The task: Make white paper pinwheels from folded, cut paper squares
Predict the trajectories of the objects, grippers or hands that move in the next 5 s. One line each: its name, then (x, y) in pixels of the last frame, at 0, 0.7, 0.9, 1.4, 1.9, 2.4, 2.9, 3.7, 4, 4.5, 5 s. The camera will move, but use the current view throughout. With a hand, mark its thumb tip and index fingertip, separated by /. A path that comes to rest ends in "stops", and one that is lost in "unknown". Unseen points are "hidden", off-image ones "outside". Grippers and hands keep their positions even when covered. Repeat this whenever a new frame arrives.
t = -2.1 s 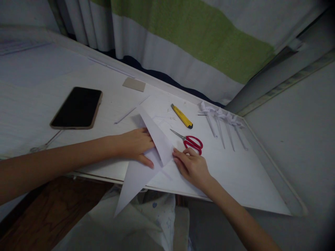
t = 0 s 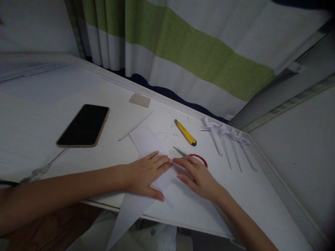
folded white paper sheet: (147, 178) (146, 178) (146, 178) (147, 173) (147, 176) (148, 175) (148, 174) (152, 184) (153, 180) (152, 173) (167, 157)
left hand: (165, 203)/(174, 166) (165, 203)/(172, 170) (164, 203)/(172, 167) (164, 204)/(172, 166) (161, 205)/(169, 161) (164, 206)/(164, 158) (160, 209)/(162, 159) (163, 177)/(162, 155) (165, 173)/(169, 155) (167, 168)/(169, 154) (175, 138)/(172, 141)
right hand: (179, 176)/(175, 162) (165, 170)/(164, 146) (160, 160)/(159, 138) (150, 135)/(149, 122) (155, 133)/(156, 117) (159, 143)/(162, 122) (165, 157)/(170, 129) (192, 170)/(196, 156) (183, 173)/(183, 161) (173, 162)/(174, 156) (183, 141)/(184, 135)

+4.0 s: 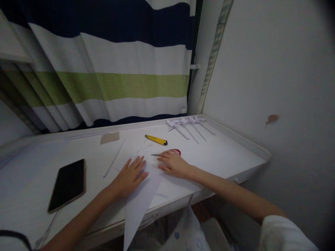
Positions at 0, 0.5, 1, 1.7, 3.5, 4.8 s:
folded white paper sheet: (142, 187) (142, 184) (145, 165) (132, 125) (134, 119) (143, 124)
left hand: (147, 176)/(147, 164) (149, 172)/(148, 163) (142, 149)/(143, 153) (133, 118)/(134, 117) unknown
right hand: (159, 167)/(158, 161) (154, 167)/(155, 162) (150, 148)/(150, 144) (138, 115)/(138, 116) (160, 108)/(159, 107) (146, 122)/(144, 124)

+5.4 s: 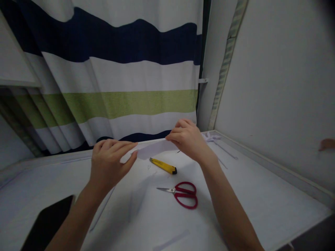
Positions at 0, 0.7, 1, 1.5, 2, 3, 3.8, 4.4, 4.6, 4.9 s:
folded white paper sheet: (149, 149) (151, 156) (150, 153) (150, 147) (148, 147) (153, 152) (128, 171) (137, 193) (139, 207) (136, 218)
left hand: (136, 153)/(137, 147) (146, 158)/(147, 155) (143, 157)/(145, 154) (138, 154)/(138, 151) (131, 152)/(131, 150) (133, 154)/(133, 146) (119, 149)/(120, 155) (138, 157)/(142, 160) (143, 162)/(146, 162) (143, 161)/(144, 171)
right hand: (169, 139)/(167, 141) (156, 152)/(154, 154) (159, 148)/(157, 150) (166, 142)/(164, 145) (170, 141)/(167, 143) (167, 136)/(165, 138) (103, 233)/(98, 216) (153, 148)/(148, 136) (152, 152)/(148, 150) (148, 161)/(149, 162)

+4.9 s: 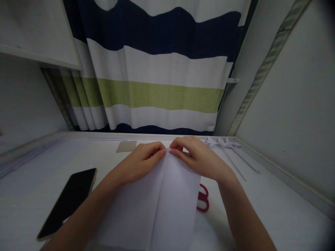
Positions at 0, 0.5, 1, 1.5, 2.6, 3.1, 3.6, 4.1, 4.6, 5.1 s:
folded white paper sheet: (157, 202) (158, 207) (158, 205) (161, 206) (163, 207) (157, 148) (159, 143) (159, 142) (158, 141) (165, 145)
left hand: (167, 151)/(165, 161) (168, 157)/(164, 168) (167, 153)/(163, 164) (168, 149)/(163, 159) (171, 169)/(172, 168) (143, 128)/(142, 126) (137, 126)/(137, 125) (135, 125)/(136, 125) (136, 125)/(136, 124) (135, 124)/(139, 129)
right hand: (171, 152)/(171, 153) (172, 157)/(171, 161) (169, 154)/(169, 158) (169, 149)/(169, 154) (171, 143)/(176, 144) (187, 132)/(174, 132) (177, 141)/(175, 138) (179, 138)/(177, 140) (182, 135)/(180, 139) (185, 134)/(184, 138)

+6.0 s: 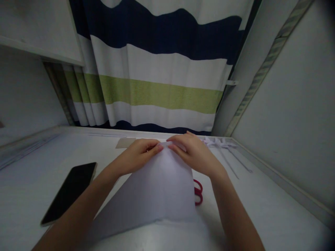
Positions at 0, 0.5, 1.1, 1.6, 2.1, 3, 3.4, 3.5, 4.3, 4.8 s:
folded white paper sheet: (157, 188) (154, 188) (155, 191) (158, 198) (152, 179) (155, 188) (156, 205) (153, 216) outside outside
left hand: (164, 148)/(163, 158) (163, 148)/(162, 157) (166, 151)/(160, 160) (163, 144)/(160, 153) (158, 139)/(155, 147) (153, 135)/(151, 144) (154, 151)/(152, 158) (152, 165)/(152, 164) (145, 211)/(149, 189) (145, 210)/(148, 189)
right hand: (171, 147)/(167, 143) (171, 149)/(169, 151) (171, 150)/(167, 154) (166, 144)/(163, 151) (178, 136)/(180, 143) (171, 132)/(170, 139) (170, 148)/(170, 153) (170, 158)/(169, 162) (151, 211)/(151, 188) unknown

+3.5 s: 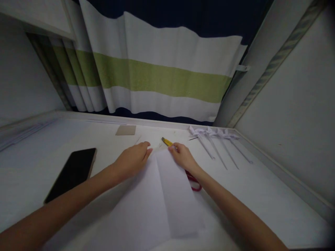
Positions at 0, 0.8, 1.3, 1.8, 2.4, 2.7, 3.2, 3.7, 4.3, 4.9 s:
folded white paper sheet: (153, 201) (141, 232) (140, 233) (139, 236) (141, 230) (141, 229) (140, 226) (143, 205) (148, 201) (146, 201)
left hand: (152, 153)/(152, 152) (145, 195)/(149, 176) (144, 195)/(148, 175) (145, 197)/(147, 176) (144, 191)/(146, 173) (143, 191)/(145, 173) (144, 191)/(144, 173) (146, 179)/(147, 163) (149, 179)/(149, 165) (148, 181)/(147, 167)
right hand: (170, 146)/(169, 151) (150, 196)/(151, 174) unknown

